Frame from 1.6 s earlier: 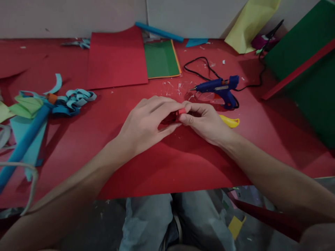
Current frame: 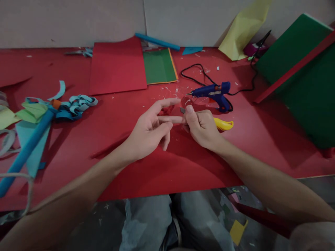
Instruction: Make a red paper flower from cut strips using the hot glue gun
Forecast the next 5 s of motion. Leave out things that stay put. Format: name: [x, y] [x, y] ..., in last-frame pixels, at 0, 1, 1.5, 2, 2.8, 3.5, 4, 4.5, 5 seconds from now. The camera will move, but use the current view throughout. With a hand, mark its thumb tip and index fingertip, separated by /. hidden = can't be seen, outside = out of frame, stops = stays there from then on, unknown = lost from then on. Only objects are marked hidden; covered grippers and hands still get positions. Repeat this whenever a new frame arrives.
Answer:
red paper flower with stem: [165, 111] [165, 111] [165, 111] [159, 113] [162, 120] [164, 119] [161, 111] [164, 114] [161, 106]
left hand: [171, 122]/[181, 103] [168, 121]/[178, 103] [168, 118]/[177, 106] [165, 111]/[158, 105] [171, 118]/[167, 119] [170, 116]/[172, 119] [171, 112]/[168, 115] [168, 120]/[171, 106] [157, 110]/[163, 100]
right hand: [186, 105]/[190, 134] [178, 121]/[173, 125] [178, 123]/[175, 129] [180, 115]/[177, 104] [180, 116]/[168, 109] [175, 115]/[174, 107] [174, 110]/[176, 98] [175, 116]/[175, 100] [179, 108]/[178, 98]

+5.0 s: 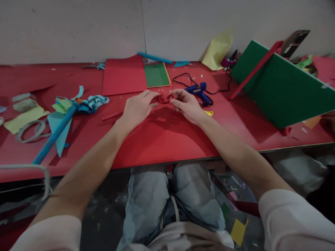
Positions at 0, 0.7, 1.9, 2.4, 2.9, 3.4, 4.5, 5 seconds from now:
red paper flower with stem: [158, 100] [155, 94] [154, 102] [154, 109] [153, 110] [155, 107] [130, 95] [130, 95]
small red paper piece: hidden hidden [155, 127] [155, 127] [155, 127] [155, 127] [157, 126] [162, 102]
left hand: [155, 104]/[160, 96] [151, 97]/[154, 93] [146, 99]/[151, 99] [149, 105]/[153, 106] [145, 106]/[151, 108] [143, 99]/[150, 102] [152, 102]/[158, 102] [159, 100]/[158, 98]
right hand: [170, 99]/[170, 94] [170, 98]/[171, 90] [169, 105]/[175, 109] [166, 110]/[171, 114] [166, 109]/[169, 113] [167, 106]/[169, 110] [161, 124]/[161, 118] [168, 95]/[171, 101]

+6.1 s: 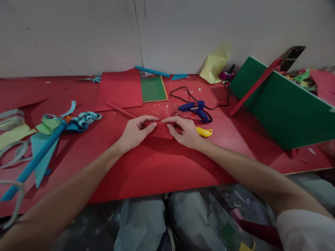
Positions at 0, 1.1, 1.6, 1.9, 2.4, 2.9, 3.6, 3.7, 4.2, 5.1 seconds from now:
small red paper piece: [160, 130] [159, 133] [164, 130] [165, 131] [164, 128] [163, 125] [163, 123] [164, 124] [164, 126] [165, 128]
left hand: [158, 124]/[158, 119] [159, 123]/[158, 125] [164, 140]/[164, 120] [163, 133]/[158, 127] [163, 122]/[159, 117] [162, 124]/[159, 117] [166, 127]/[161, 119] [164, 124]/[161, 118] [164, 123]/[161, 120] [163, 123]/[161, 122]
right hand: [169, 125]/[162, 123] [162, 124]/[162, 129] [171, 120]/[168, 119] [169, 124]/[166, 124] [166, 134]/[163, 124] [168, 124]/[164, 117] [167, 125]/[164, 118] [167, 125]/[165, 118] [168, 123]/[164, 119] [167, 124]/[166, 126]

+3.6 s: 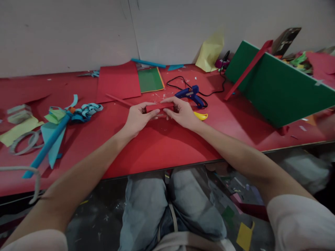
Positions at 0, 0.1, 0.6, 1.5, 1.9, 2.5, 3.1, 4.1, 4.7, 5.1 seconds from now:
small red paper piece: [159, 108] [160, 109] [160, 111] [161, 112] [160, 113] [157, 109] [161, 108] [163, 114] [162, 109] [161, 110]
left hand: [162, 110]/[157, 105] [160, 108]/[157, 105] [160, 107]/[157, 106] [159, 108]/[158, 109] [160, 109]/[158, 110] [154, 99]/[156, 103] [160, 108]/[158, 104] stops
right hand: [163, 110]/[160, 104] [162, 109]/[161, 103] [164, 107]/[160, 105] [163, 108]/[162, 112] [163, 110]/[162, 113] [163, 111]/[162, 111] [164, 106]/[164, 98] [162, 108]/[172, 115] [165, 108]/[164, 104] [165, 107]/[160, 105]

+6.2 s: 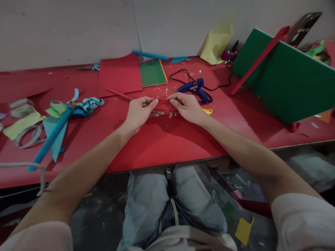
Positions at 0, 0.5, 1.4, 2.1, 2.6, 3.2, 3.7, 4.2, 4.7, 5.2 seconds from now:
small red paper piece: [163, 106] [164, 106] [158, 105] [162, 109] [163, 106] [162, 103] [162, 105] [168, 95] stops
left hand: [160, 98]/[156, 103] [163, 101]/[160, 102] [157, 96]/[162, 101] [163, 106]/[162, 108] [159, 103]/[161, 104] [161, 96]/[157, 106] [163, 96]/[155, 96] [157, 100]/[154, 94] [156, 103]/[158, 93] [156, 99]/[160, 85]
right hand: [166, 101]/[167, 103] [165, 102]/[164, 105] [163, 103]/[158, 104] [164, 106]/[163, 109] [166, 103]/[161, 101] [164, 107]/[166, 109] [165, 104]/[164, 104] [174, 96]/[167, 91] [172, 100]/[169, 92] [172, 98]/[171, 92]

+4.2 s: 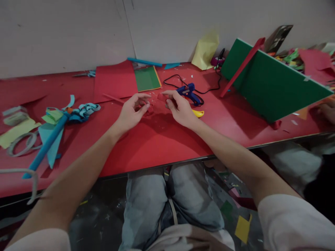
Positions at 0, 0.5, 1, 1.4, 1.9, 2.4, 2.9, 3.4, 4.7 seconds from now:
red paper flower with stem: [120, 101] [120, 101] [120, 101] [120, 101] [120, 101] [122, 103] [145, 107] [144, 109] [150, 110]
small red paper piece: [162, 100] [163, 99] [164, 98] [163, 99] [163, 99] [163, 101] [158, 106] [158, 107] [162, 109]
left hand: [152, 104]/[149, 99] [151, 107]/[153, 98] [151, 104]/[154, 90] [150, 106]/[156, 96] [150, 107]/[156, 98] [153, 114]/[153, 103] [154, 109]/[152, 98] [158, 111]/[152, 103] [156, 107]/[153, 110]
right hand: [168, 100]/[161, 96] [166, 104]/[163, 97] [166, 102]/[165, 97] [166, 104]/[165, 98] [166, 104]/[164, 99] [167, 103]/[163, 100] [163, 109]/[155, 105] [160, 108]/[161, 108] [167, 104]/[160, 105]

